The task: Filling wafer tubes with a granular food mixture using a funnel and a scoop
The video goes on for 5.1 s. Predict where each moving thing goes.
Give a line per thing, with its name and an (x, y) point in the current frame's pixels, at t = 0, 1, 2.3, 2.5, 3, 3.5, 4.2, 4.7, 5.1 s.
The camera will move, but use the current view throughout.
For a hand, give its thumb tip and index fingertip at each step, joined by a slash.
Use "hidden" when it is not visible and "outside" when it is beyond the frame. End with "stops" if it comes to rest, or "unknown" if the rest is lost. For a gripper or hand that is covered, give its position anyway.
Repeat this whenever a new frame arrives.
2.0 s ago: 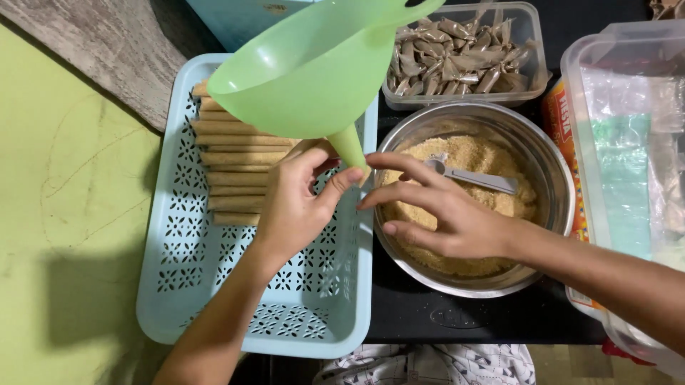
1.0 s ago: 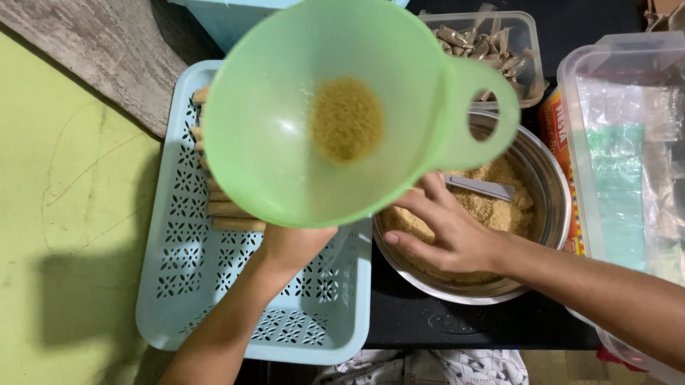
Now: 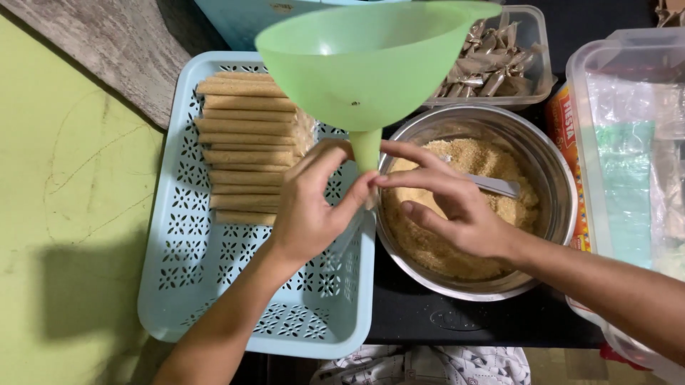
green plastic funnel: (364, 64) (241, 60) (253, 55) (225, 57) (237, 66) (184, 85) (409, 113) (358, 190) (309, 77)
plastic tube of tan granules: (370, 199) (345, 189) (343, 183) (333, 191) (341, 183) (329, 185) hidden hidden (355, 184)
left hand: (374, 179)/(374, 156) (327, 149)/(328, 142) (331, 154)/(334, 145) (321, 154)/(323, 124) (326, 154)/(326, 148) (312, 153)/(304, 136) (350, 172)/(357, 147) (352, 175)/(355, 154) (351, 170)/(347, 156)
right hand: (404, 208)/(376, 182) (387, 256)/(347, 228) (381, 252)/(350, 233) (378, 255)/(347, 228) (380, 227)/(347, 222) (364, 238)/(334, 217) (376, 196)/(356, 183) (383, 200)/(364, 190) (382, 194)/(356, 176)

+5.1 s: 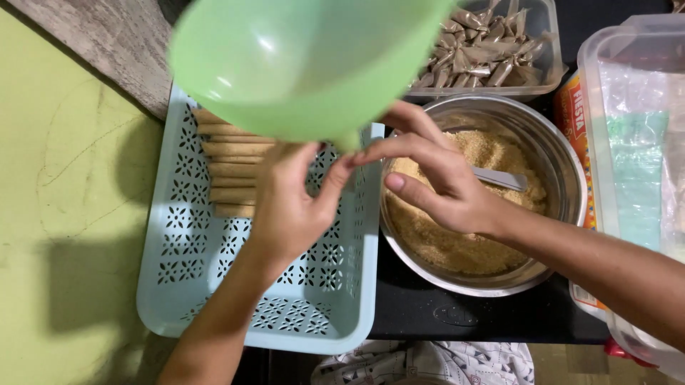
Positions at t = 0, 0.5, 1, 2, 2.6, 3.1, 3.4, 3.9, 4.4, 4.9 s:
green plastic funnel: (310, 64) (193, 63) (231, 64) (225, 59) (440, 99) (468, 181) (479, 168) stops
plastic tube of tan granules: (359, 176) (329, 162) (330, 168) (327, 175) (338, 189) (347, 200) (352, 206) (340, 164) (363, 128) (346, 145)
left hand: (354, 162)/(350, 147) (308, 138)/(306, 142) (318, 143)/(314, 143) (320, 143)/(312, 139) (379, 199)/(378, 185) (387, 202)/(389, 192) (375, 186)/(374, 177) (359, 199)/(342, 115) (334, 192)/(344, 186) (353, 189)/(353, 175)
right hand: (386, 186)/(360, 167) (357, 220)/(324, 186) (361, 206)/(328, 183) (364, 214)/(334, 205) (541, 95)/(550, 54) (528, 145)/(514, 129) (506, 120)/(496, 110) (369, 186)/(338, 157) (420, 124)/(375, 83) (376, 164)/(334, 129)

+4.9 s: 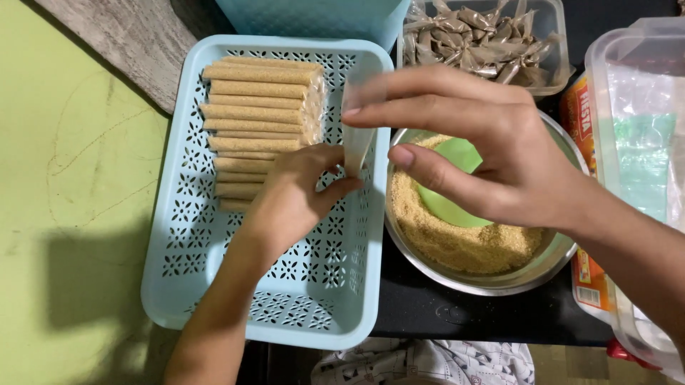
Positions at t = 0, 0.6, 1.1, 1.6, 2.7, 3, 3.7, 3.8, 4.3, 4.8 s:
plastic tube of tan granules: (356, 139) (352, 155) (360, 175) (362, 169) (349, 175) (369, 154) (362, 157) (370, 147) (342, 160) (350, 177)
left hand: (360, 185)/(360, 171) (372, 223)/(346, 121) (368, 230)/(352, 120) (366, 216)/(361, 145) (310, 167)/(305, 172) (305, 175)/(316, 173) (298, 182)/(316, 161) (309, 177)/(314, 158) (326, 186)/(321, 165) (306, 182)/(326, 151)
right hand: (389, 155)/(348, 120) (373, 190)/(349, 167) (393, 177)/(369, 162) (385, 170)/(359, 164) (376, 205)/(349, 185) (381, 211)/(352, 181) (379, 206)/(354, 180) (377, 211)/(354, 178) (364, 209)/(338, 182) (373, 194)/(342, 178)

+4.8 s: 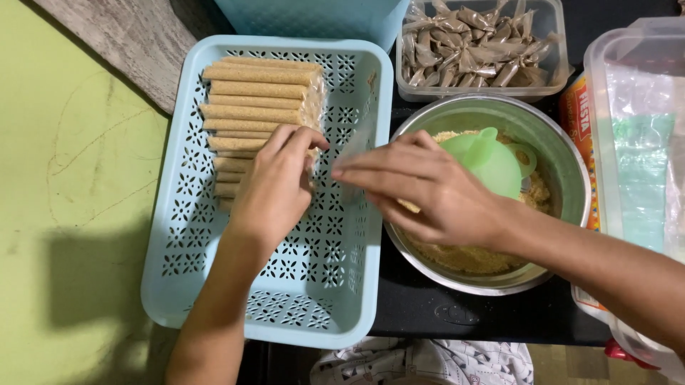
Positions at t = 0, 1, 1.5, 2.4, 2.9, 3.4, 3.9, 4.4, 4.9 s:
plastic tube of tan granules: (349, 176) (355, 136) (336, 134) (328, 137) (324, 137) (315, 120) (268, 83) (247, 75) (245, 75)
left hand: (306, 182)/(326, 151) (357, 153)/(350, 130) (338, 147)/(323, 114) (326, 128)/(310, 97) (315, 118)/(296, 103) (307, 116)/(294, 99) (381, 192)/(367, 177) (378, 196)/(362, 176) (378, 197)/(359, 183)
right hand: (372, 194)/(341, 178) (395, 148)/(371, 107) (384, 152)/(355, 124) (380, 156)/(349, 149) (372, 165)/(346, 159) (359, 165)/(353, 142) (297, 91)/(306, 95) (284, 98)/(281, 88) (285, 89)/(289, 90)

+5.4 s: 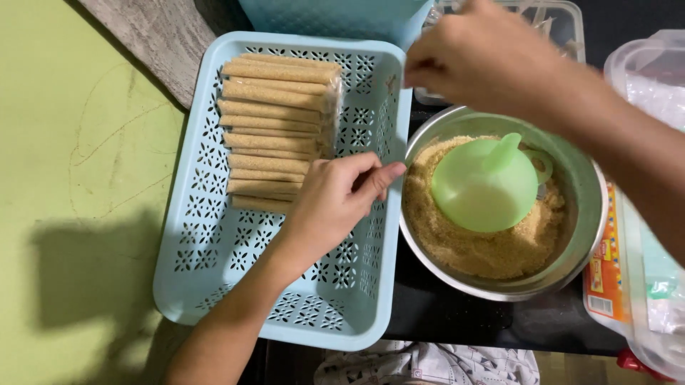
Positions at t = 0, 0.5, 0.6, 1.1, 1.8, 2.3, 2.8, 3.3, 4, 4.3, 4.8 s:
empty clear plastic sleeve: hidden hidden hidden hidden hidden hidden hidden (550, 167) (474, 189) (436, 178) (491, 177)
left hand: (401, 174)/(384, 192) (425, 202)/(428, 193) (421, 199)/(425, 191) (412, 175)/(408, 201) (425, 183)/(422, 204) (428, 186)/(424, 205) (420, 181)/(424, 201) (468, 206)/(495, 227) (429, 195)/(432, 199) (369, 179)/(372, 190) (409, 173)/(404, 150)
right hand: (400, 82)/(400, 82) (668, 149)/(645, 136) (683, 148)/(666, 136) (667, 118)/(668, 116) (621, 115)/(623, 89) (643, 105)/(644, 93) unknown

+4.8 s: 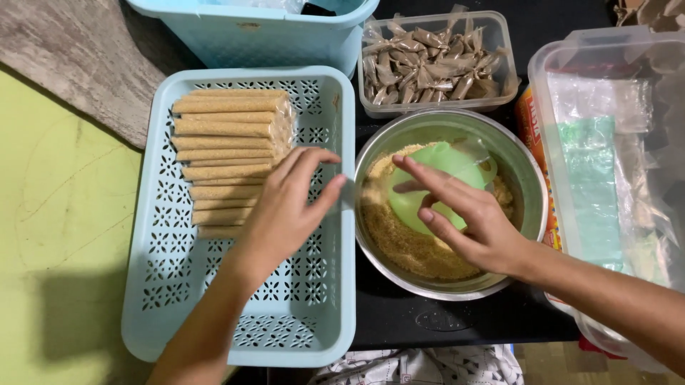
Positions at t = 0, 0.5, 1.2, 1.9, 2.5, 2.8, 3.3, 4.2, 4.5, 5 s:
green plastic funnel: (439, 176) (439, 176) (439, 176) (428, 180) (477, 143) (473, 147) (476, 143) (485, 138) (473, 146) (475, 145)
empty clear plastic sleeve: (412, 184) (381, 201) (379, 197) (366, 181) (376, 194) (376, 199) (376, 198) (375, 201) (373, 206) (375, 207)
left hand: (344, 187)/(342, 165) (366, 207)/(366, 197) (374, 200)/(378, 180) (363, 187)/(367, 176) (366, 204)/(370, 180) (370, 207)/(372, 182) (372, 208)/(375, 186) (386, 217)/(382, 190) (393, 222)/(388, 193) (391, 217)/(392, 194)
right hand: (420, 212)/(406, 162) (415, 227)/(397, 186) (415, 238)/(385, 206) (441, 182)/(431, 155) (468, 168)/(427, 155) (460, 186)/(409, 166) (464, 180)/(408, 163) (450, 174)/(406, 160) (431, 182)/(399, 166) (432, 181)/(398, 165)

